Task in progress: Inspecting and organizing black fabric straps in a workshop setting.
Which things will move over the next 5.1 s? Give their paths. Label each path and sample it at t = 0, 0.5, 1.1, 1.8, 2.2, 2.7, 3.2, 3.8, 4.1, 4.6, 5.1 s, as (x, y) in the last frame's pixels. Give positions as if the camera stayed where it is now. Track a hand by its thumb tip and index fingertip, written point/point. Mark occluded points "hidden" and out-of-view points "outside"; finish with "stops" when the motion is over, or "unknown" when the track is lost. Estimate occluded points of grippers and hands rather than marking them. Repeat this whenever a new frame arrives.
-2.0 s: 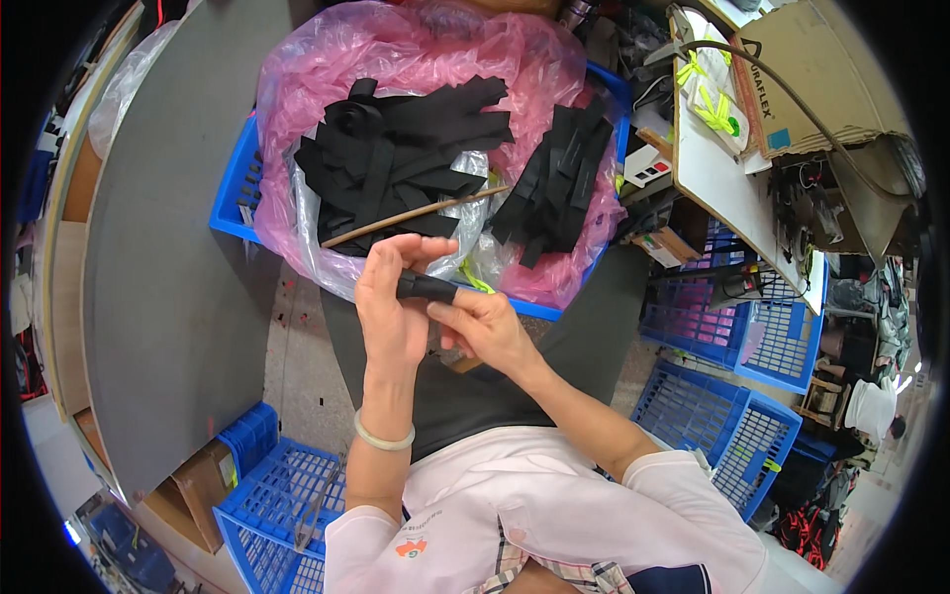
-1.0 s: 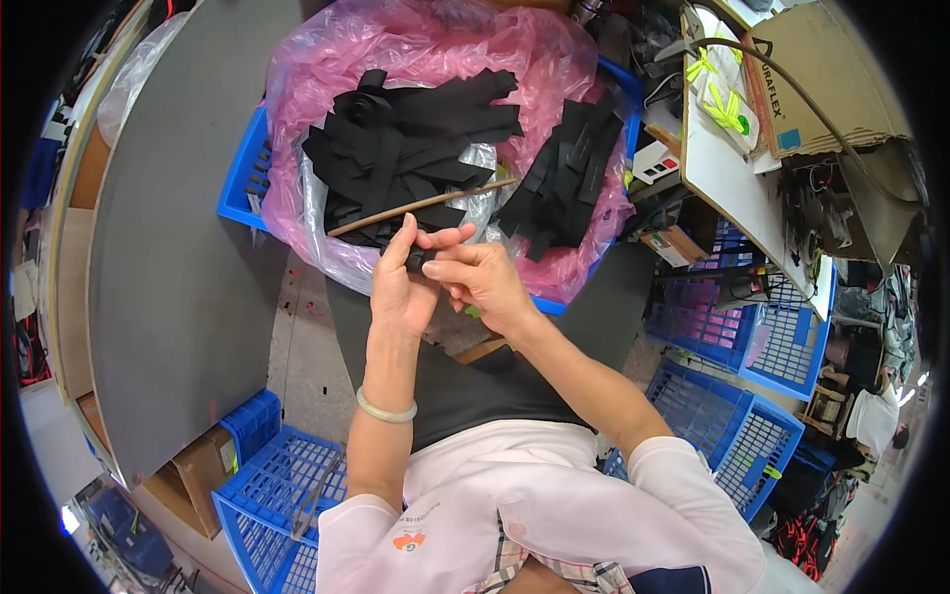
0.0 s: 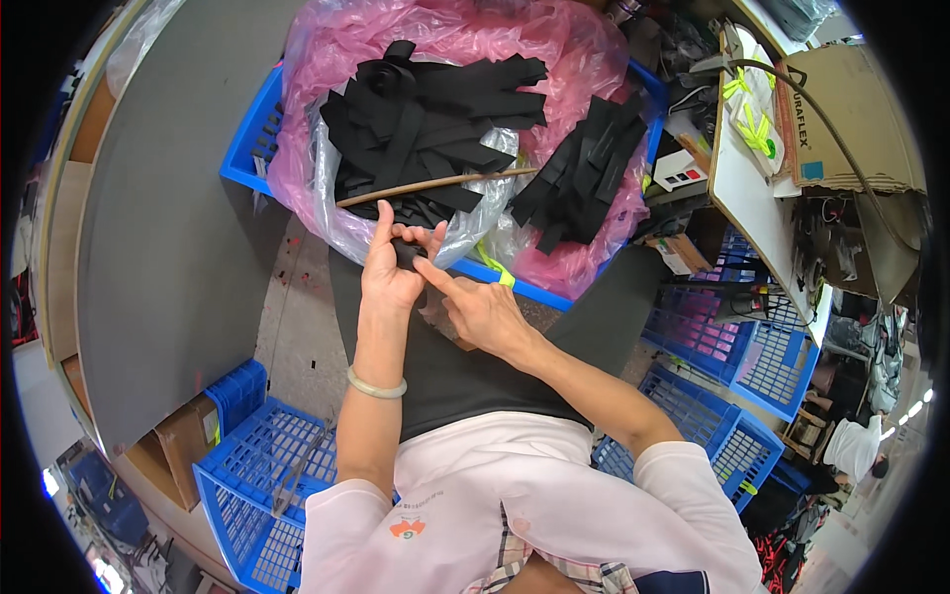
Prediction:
wooden stick: (435, 183) (435, 183) (433, 183) (445, 260) (407, 235) (393, 244) (391, 239) (404, 227) (410, 237) (450, 199) (439, 184)
short black fabric sleeve: (408, 255) (404, 268) (324, 240) (312, 233) (392, 235) (308, 224) (331, 211) (363, 197) (370, 202) (361, 228) (418, 247)
left hand: (379, 203)/(390, 238) (395, 216)/(396, 243) (295, 208)/(312, 229) (279, 196)/(300, 221) (385, 189)/(400, 239) (315, 188)/(352, 229) (301, 201)/(367, 224) (354, 192)/(396, 193) (352, 206)/(390, 205) (357, 241)/(356, 253) (428, 254)/(455, 262)
right hand: (446, 308)/(426, 264) (429, 296)/(427, 278) (456, 199)/(455, 183) (492, 280)/(487, 261) (466, 264)/(476, 272) (452, 276)/(462, 295) (433, 267)/(435, 309) (448, 263)/(448, 297) (448, 270)/(448, 307) (449, 194)/(446, 184) (409, 205)/(417, 213)

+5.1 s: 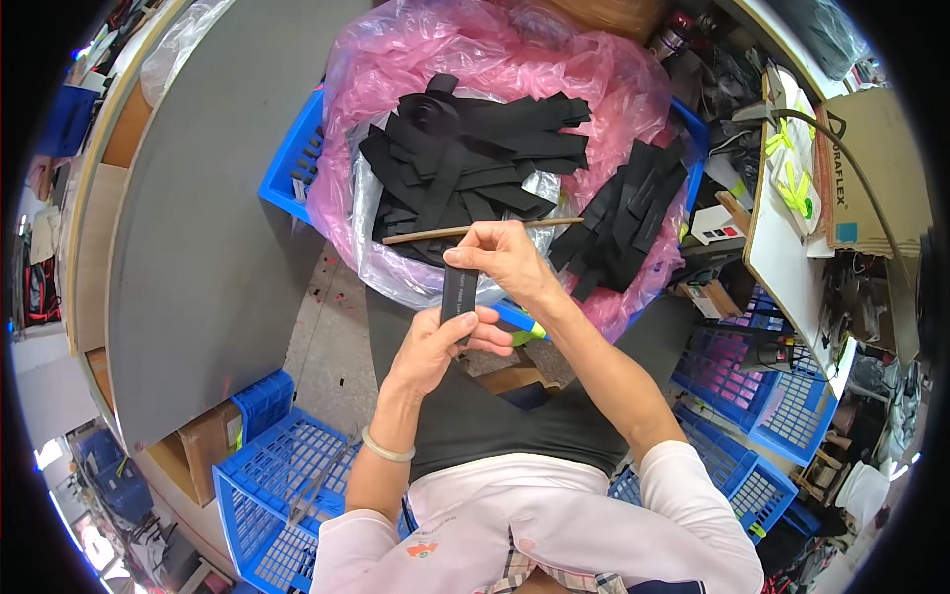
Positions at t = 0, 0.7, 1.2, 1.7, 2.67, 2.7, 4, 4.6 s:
short black fabric sleeve: (459, 300) (432, 331) (404, 308) (420, 260) (473, 307) (473, 308) (460, 282) (484, 320)
long black fabric strap: hidden hidden (480, 181) (497, 228) (529, 322) (529, 324) (494, 317) (504, 333)
left hand: (469, 310)/(494, 316) (440, 319)/(459, 318) (420, 297)/(430, 288) (455, 250)/(448, 235) (472, 270)/(486, 284) (474, 270)/(488, 283) (491, 268)/(488, 254) (469, 254)/(489, 252)
right hand: (452, 258)/(460, 265) (436, 221)/(426, 219) (452, 215)/(446, 211) (502, 208)/(511, 201) (554, 348)/(565, 340) (553, 347)/(565, 341) (498, 346)/(502, 331) (503, 359)/(500, 326)

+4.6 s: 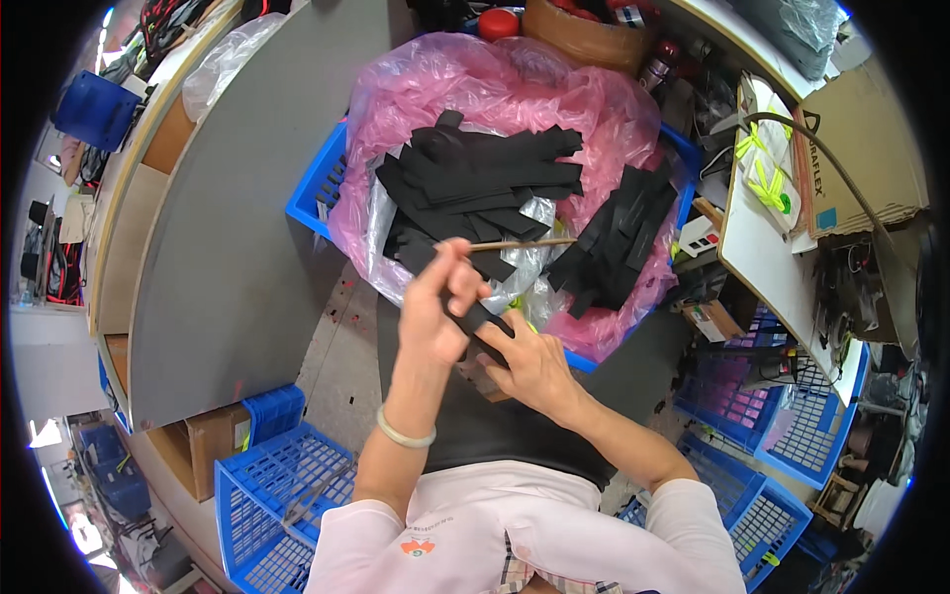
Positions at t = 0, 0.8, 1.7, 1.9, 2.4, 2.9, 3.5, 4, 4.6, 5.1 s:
short black fabric sleeve: (468, 315) (515, 339) (514, 341) (519, 354) (539, 299) (554, 300) (639, 220) hidden hidden hidden
long black fabric strap: (485, 327) (530, 321) (521, 320) (519, 354) (538, 305) (552, 304) (636, 226) hidden hidden hidden
small bundle of black straps: (617, 238) (617, 238) (617, 238) (617, 238) (617, 238) (617, 238) (617, 238) (619, 225) (623, 235) (596, 234)
left hand: (453, 254)/(470, 252) (551, 367)/(562, 350) (543, 359)/(563, 361) (534, 374)/(573, 389) (536, 333)/(558, 346) (553, 339)/(561, 348) (543, 330)/(547, 336) (595, 253)/(587, 234) (587, 254)/(581, 226) (585, 243)/(578, 222)
right hand: (488, 356)/(485, 324) (553, 327)/(540, 280) (523, 305)/(517, 288) (521, 267)/(515, 270) (537, 258)/(542, 266) (567, 238)/(558, 253) (646, 213)/(646, 212) (634, 221)/(643, 226) (644, 256)/(649, 257) (610, 244)/(615, 240)

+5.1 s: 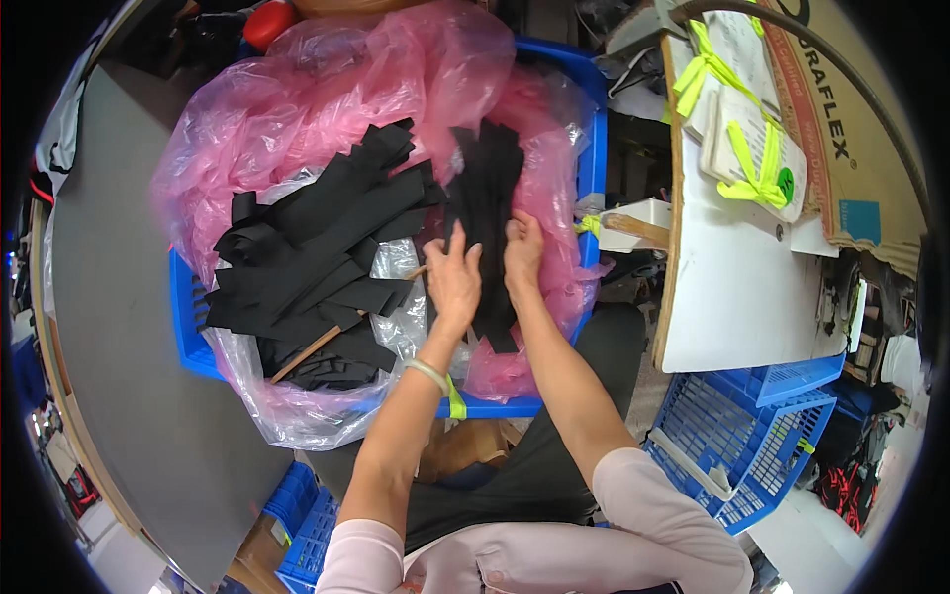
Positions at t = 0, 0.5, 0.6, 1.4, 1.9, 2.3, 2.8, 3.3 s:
wooden stick: (350, 321) (350, 321) (350, 321) (350, 321) (358, 310) (404, 380) (350, 366) outside
left hand: (473, 248)/(454, 223) (462, 206)/(455, 199) (459, 199)/(451, 194) (317, 396)/(288, 379) (317, 359)/(287, 335) (294, 371)/(269, 353) unknown
right hand: (509, 224)/(514, 213) (510, 222)/(525, 212) (489, 229)/(521, 210) (385, 355)/(383, 341) (418, 286)/(406, 273) (498, 380)/(506, 385) (551, 451)/(514, 458) (525, 431)/(483, 401)

